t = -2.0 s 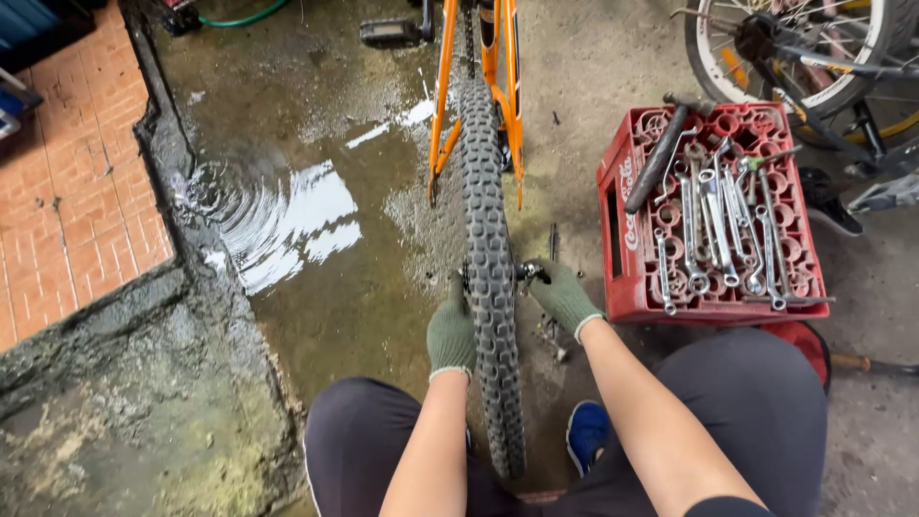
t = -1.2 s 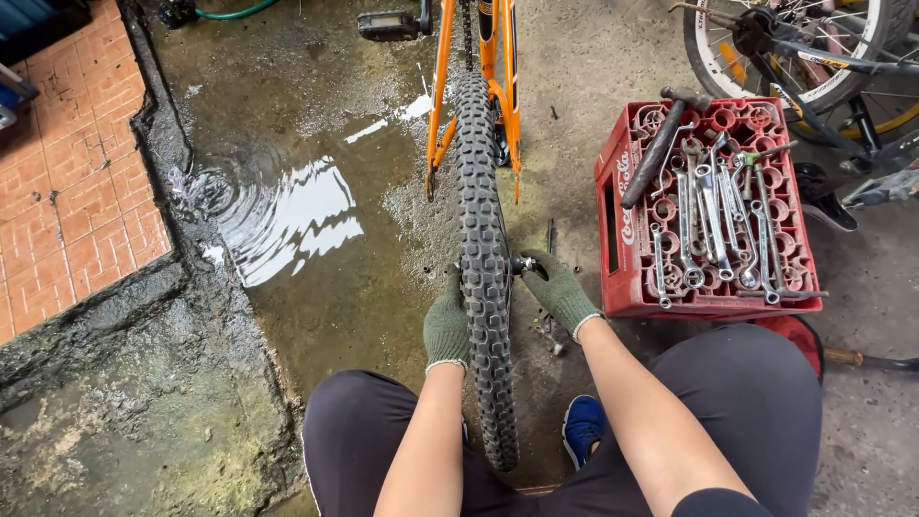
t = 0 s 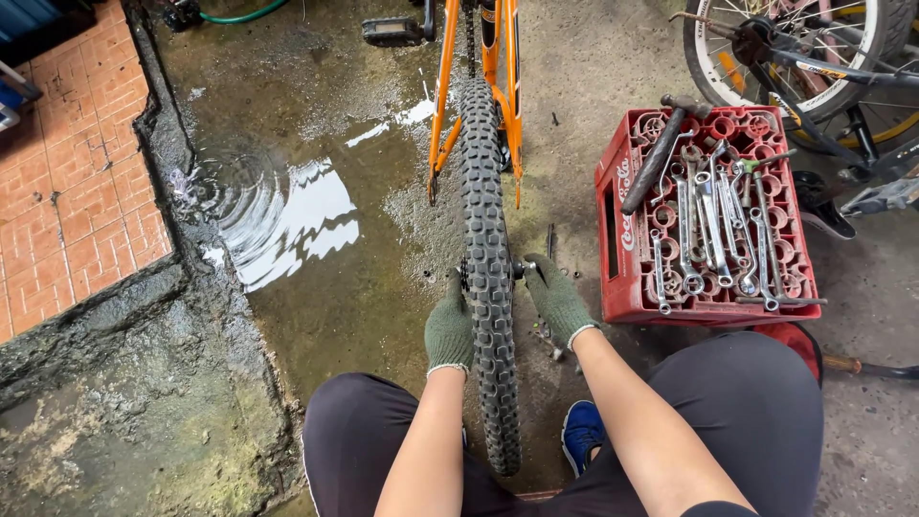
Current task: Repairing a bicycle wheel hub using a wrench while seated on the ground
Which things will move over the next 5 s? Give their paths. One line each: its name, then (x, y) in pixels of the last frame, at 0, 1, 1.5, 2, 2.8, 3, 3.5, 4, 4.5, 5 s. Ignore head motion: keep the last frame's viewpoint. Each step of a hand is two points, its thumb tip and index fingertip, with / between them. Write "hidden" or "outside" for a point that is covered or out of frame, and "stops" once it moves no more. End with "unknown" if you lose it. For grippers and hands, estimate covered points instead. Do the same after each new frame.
silver offset ring wrench: (547, 319) (548, 324) (549, 329) (547, 222) (562, 233) (563, 232) (549, 333) (568, 329) (563, 332) (556, 290)
left hand: (471, 296)/(466, 307) (471, 295)/(467, 306) (470, 295)/(469, 310) (464, 298)/(465, 293) (470, 306)/(460, 291) (471, 304)/(464, 298) (465, 299)/(461, 295) (461, 300)/(463, 303) (458, 302)/(459, 287) (460, 300)/(461, 292)
right hand: (532, 269)/(528, 257) (528, 273)/(532, 255) (534, 261)/(541, 256) (531, 268)/(554, 249) (555, 245)/(549, 243) (545, 253)/(545, 251) (525, 273)/(536, 265) (533, 278)/(530, 265) stops

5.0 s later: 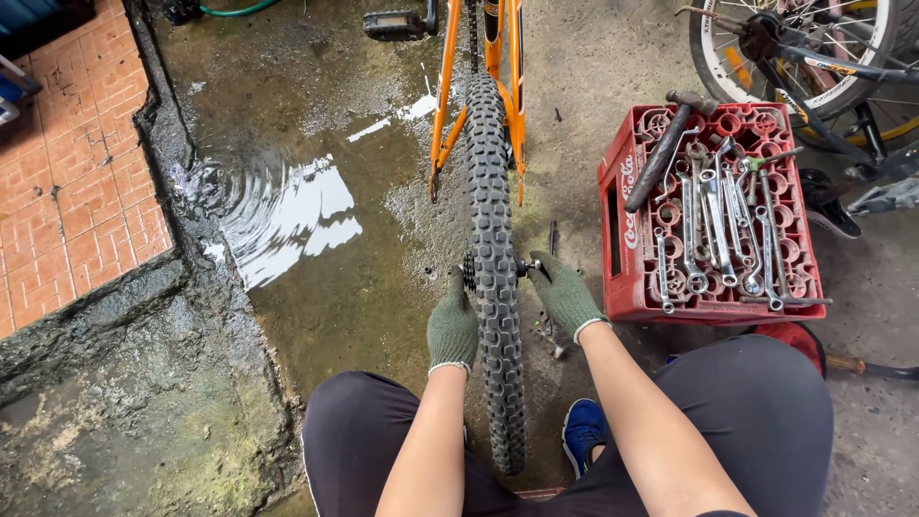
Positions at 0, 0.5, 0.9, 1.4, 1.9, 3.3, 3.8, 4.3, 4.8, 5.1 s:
silver offset ring wrench: (562, 287) (556, 248) (551, 224) (557, 210) (574, 245) (552, 290) (558, 308) (565, 329) (569, 327) (565, 305)
right hand: (536, 270)/(533, 255) (535, 254)/(543, 257) (539, 261)/(568, 245) (538, 266)/(551, 242) (562, 255)/(551, 245) (546, 273)/(543, 263) (545, 250)/(549, 257) (562, 256)/(555, 262) (537, 262)/(532, 255) (535, 263)/(534, 256)

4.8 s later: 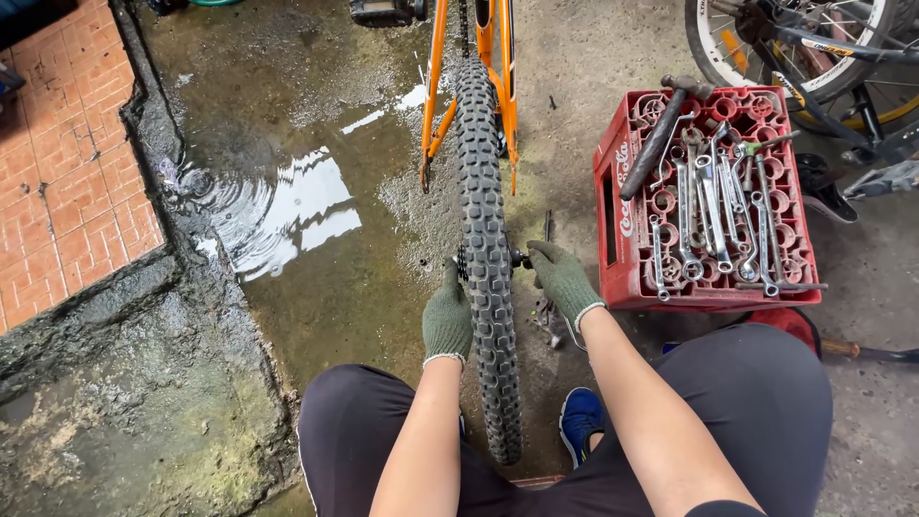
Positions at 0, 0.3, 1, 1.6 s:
silver offset ring wrench: (567, 319) (563, 297) (552, 249) (542, 220)
left hand: (458, 292)/(454, 269) (460, 287)/(460, 278) (459, 284)/(462, 292) (460, 283)/(463, 290)
right hand: (534, 254)/(529, 248) (532, 256)/(531, 249) (532, 245)/(543, 248) (530, 248)/(564, 235)

